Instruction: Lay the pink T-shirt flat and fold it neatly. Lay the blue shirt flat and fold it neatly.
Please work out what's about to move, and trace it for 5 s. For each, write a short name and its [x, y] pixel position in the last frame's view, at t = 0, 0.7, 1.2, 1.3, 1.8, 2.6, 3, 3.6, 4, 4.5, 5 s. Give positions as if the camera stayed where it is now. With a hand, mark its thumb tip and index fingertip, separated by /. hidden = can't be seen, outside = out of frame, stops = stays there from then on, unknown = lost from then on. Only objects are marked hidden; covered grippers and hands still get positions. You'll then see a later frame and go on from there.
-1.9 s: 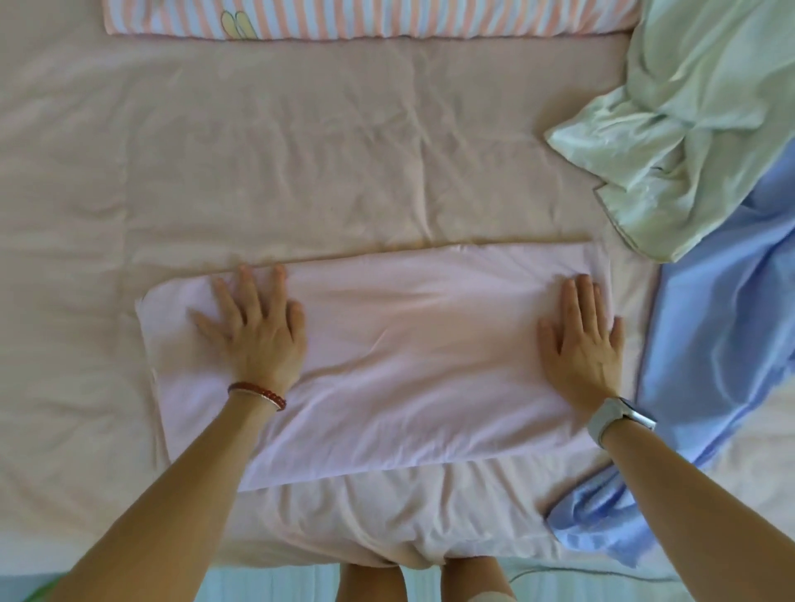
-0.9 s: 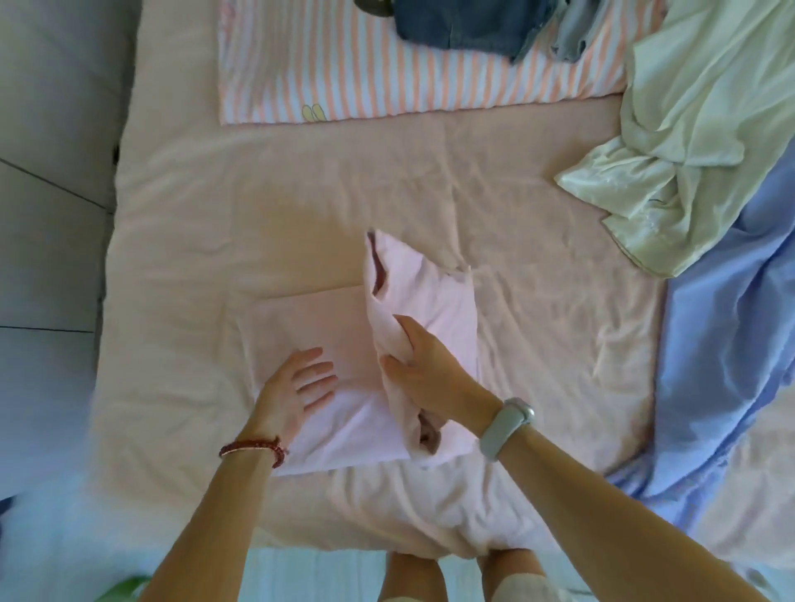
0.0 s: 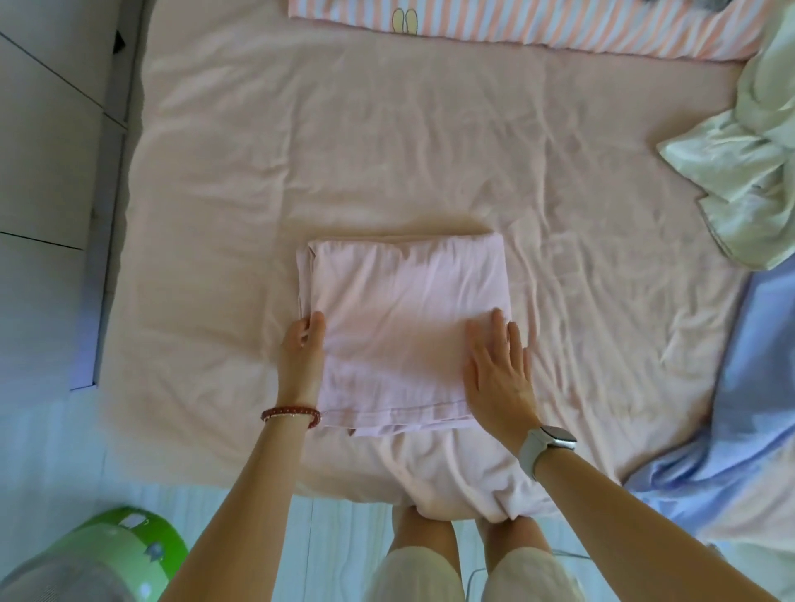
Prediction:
pink T-shirt: [400, 333] [402, 333] [400, 335] [403, 334] [407, 333] [383, 144] [356, 130] stops
blue button-up shirt: [752, 385] [752, 385] [752, 385] [752, 385] [752, 385] [752, 385] [752, 385] [752, 385] [752, 385] outside [771, 323]
left hand: [318, 311]/[329, 323] [306, 256]/[292, 252] [347, 321]/[306, 303] [332, 314]/[311, 315] [332, 304]/[322, 294] [350, 167]/[336, 127] [349, 174]/[336, 134] [628, 339]/[621, 299] outside outside [759, 383]/[737, 339]
right hand: [473, 360]/[472, 317] [431, 275]/[426, 238] [471, 336]/[482, 305] [486, 326]/[505, 304] [487, 317]/[498, 292] [425, 190]/[429, 149] [448, 199]/[451, 162] [748, 423]/[753, 393] outside outside outside

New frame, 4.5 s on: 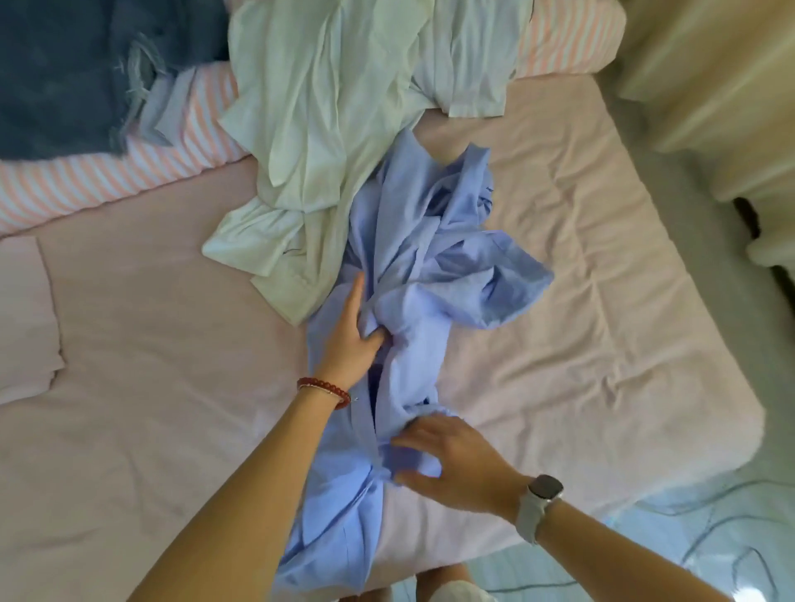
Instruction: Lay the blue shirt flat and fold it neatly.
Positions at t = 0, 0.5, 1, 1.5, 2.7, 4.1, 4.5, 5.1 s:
blue button-up shirt: [397, 335] [385, 345] [401, 365] [412, 526] hidden hidden hidden [207, 419]
left hand: [389, 320]/[363, 272] [276, 444]/[262, 407] [395, 381]/[401, 331] [431, 373]/[446, 314] unknown
right hand: [402, 466]/[395, 444] [407, 444]/[401, 435] [453, 434]/[459, 438] [534, 417]/[527, 372] unknown

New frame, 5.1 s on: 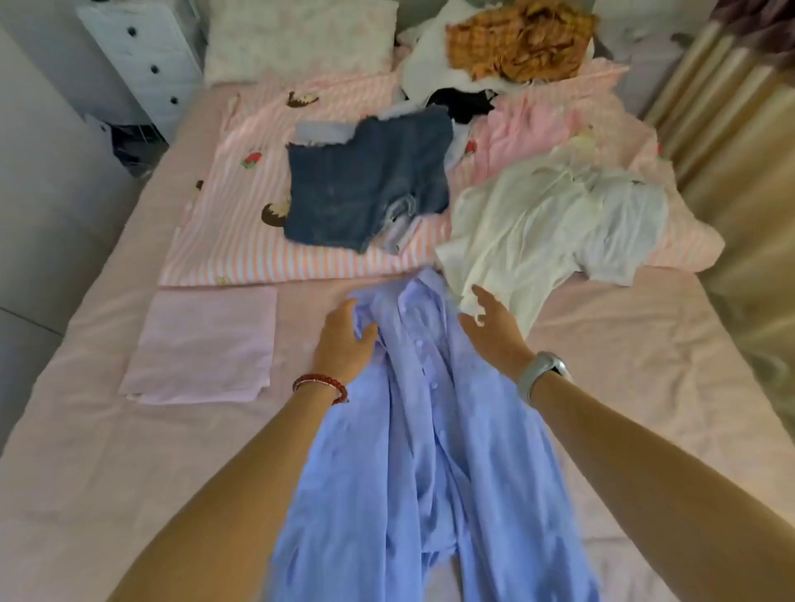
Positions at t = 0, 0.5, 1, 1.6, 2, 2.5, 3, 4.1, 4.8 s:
blue button-up shirt: [422, 453] [420, 447] [430, 452] [451, 440] [455, 432] [438, 441] [439, 449] [430, 458] [431, 449]
left hand: [368, 324]/[362, 309] [456, 510]/[451, 494] [513, 490]/[482, 460] [467, 516]/[475, 524] [428, 453]/[435, 451] [542, 547]/[509, 516] outside outside [420, 463]/[435, 461]
right hand: [460, 314]/[474, 286] [512, 527]/[522, 517] [683, 408]/[684, 394] [538, 533]/[555, 542] [560, 435]/[552, 423] [540, 456]/[543, 449] [637, 592]/[633, 582] outside [551, 508]/[547, 496]

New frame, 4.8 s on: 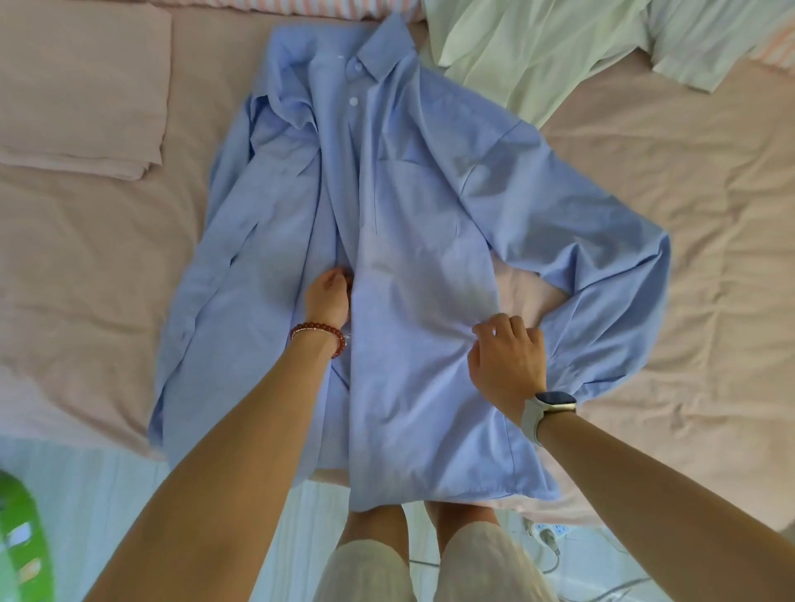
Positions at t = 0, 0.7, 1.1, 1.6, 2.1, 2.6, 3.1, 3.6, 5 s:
blue button-up shirt: [354, 267] [366, 260] [369, 264] [366, 263] [364, 253] [356, 254] [361, 267] [374, 283] [305, 284]
left hand: [340, 282]/[356, 282] [354, 167]/[354, 173] [344, 120]/[358, 120] [335, 75]/[334, 92] [354, 173]/[362, 178] [359, 268]/[350, 261] [343, 351]/[349, 351] [354, 405]/[355, 395] [176, 432]/[196, 416]
right hand: [482, 351]/[483, 339] [430, 291]/[431, 261] [422, 283]/[429, 249] [421, 284]/[430, 250] [430, 283]/[432, 249] [452, 399]/[453, 362] [535, 430]/[523, 429] [553, 446]/[553, 465] [181, 355]/[178, 374]

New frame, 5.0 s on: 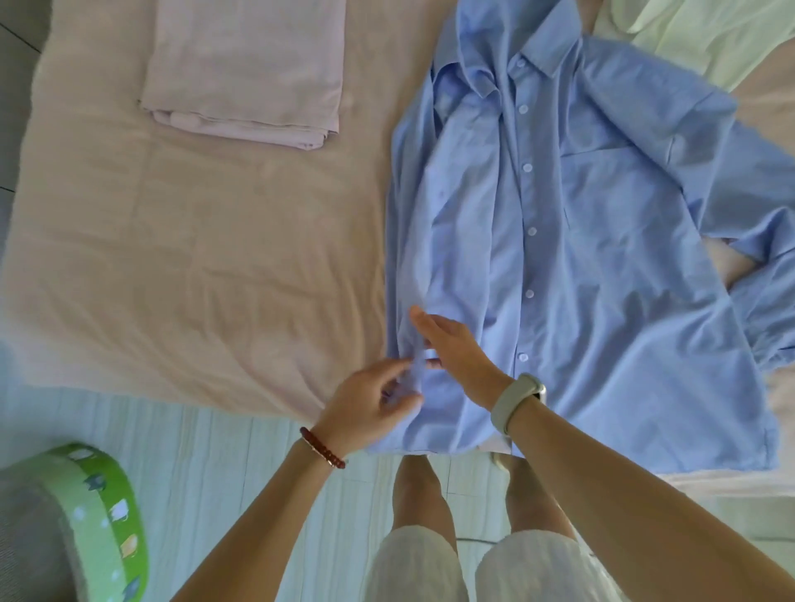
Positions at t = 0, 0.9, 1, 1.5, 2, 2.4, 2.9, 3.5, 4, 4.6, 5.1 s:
blue button-up shirt: [547, 242] [571, 239] [567, 235] [558, 238] [566, 246] [553, 252] [552, 258] [531, 252] [525, 246] [533, 208] [532, 226]
left hand: [418, 389]/[418, 376] [359, 279]/[352, 283] [303, 274]/[289, 269] [452, 278]/[451, 297] [408, 264]/[409, 260] [371, 288]/[366, 292] [414, 382]/[387, 358] [388, 328]/[373, 309] [466, 109]/[437, 88] [482, 12]/[493, 19] [514, 73]/[515, 60]
right hand: [402, 315]/[406, 334] [572, 349]/[569, 362] [570, 349]/[572, 365] [566, 378]/[566, 391] [587, 366]/[582, 378] [564, 420]/[564, 437] [600, 431]/[594, 452] [543, 346]/[532, 324] [503, 172]/[485, 175] [542, 109]/[534, 128] [514, 198]/[513, 175]

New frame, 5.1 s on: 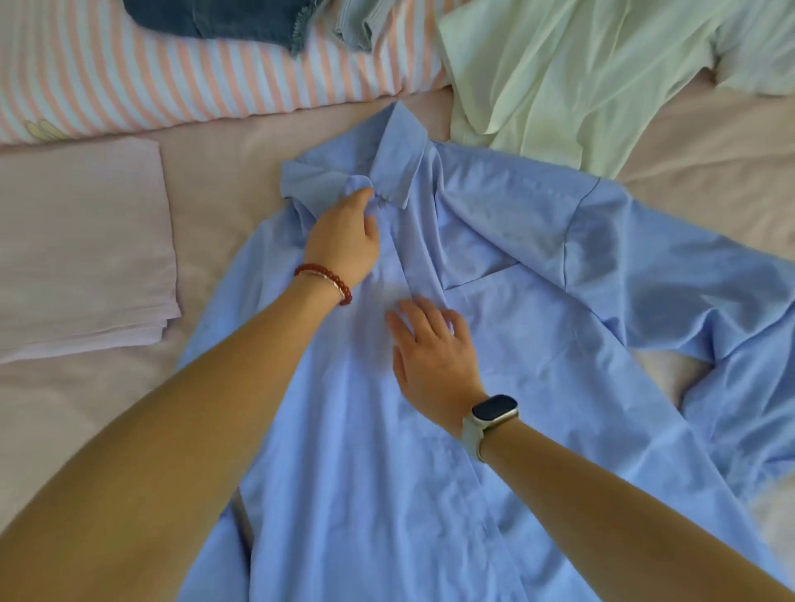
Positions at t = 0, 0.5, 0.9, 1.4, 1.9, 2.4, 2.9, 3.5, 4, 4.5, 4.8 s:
blue button-up shirt: [435, 385] [447, 409] [460, 388] [598, 312] [664, 304] [666, 307] [682, 453] [442, 474] [452, 437] [492, 412] [477, 414]
left hand: [367, 213]/[369, 192] [419, 313]/[413, 283] [636, 338]/[623, 289] [783, 285]/[758, 249] outside outside [692, 224]/[684, 252] [382, 524]/[390, 539] [493, 341]/[488, 332] [517, 274]/[509, 302] [518, 282]/[509, 300]
right hand: [406, 353]/[400, 324] [635, 418]/[640, 388] [778, 390]/[766, 388] outside outside outside outside [540, 547]/[510, 508] [647, 381]/[626, 366] [595, 324]/[606, 333] [595, 338]/[592, 349]

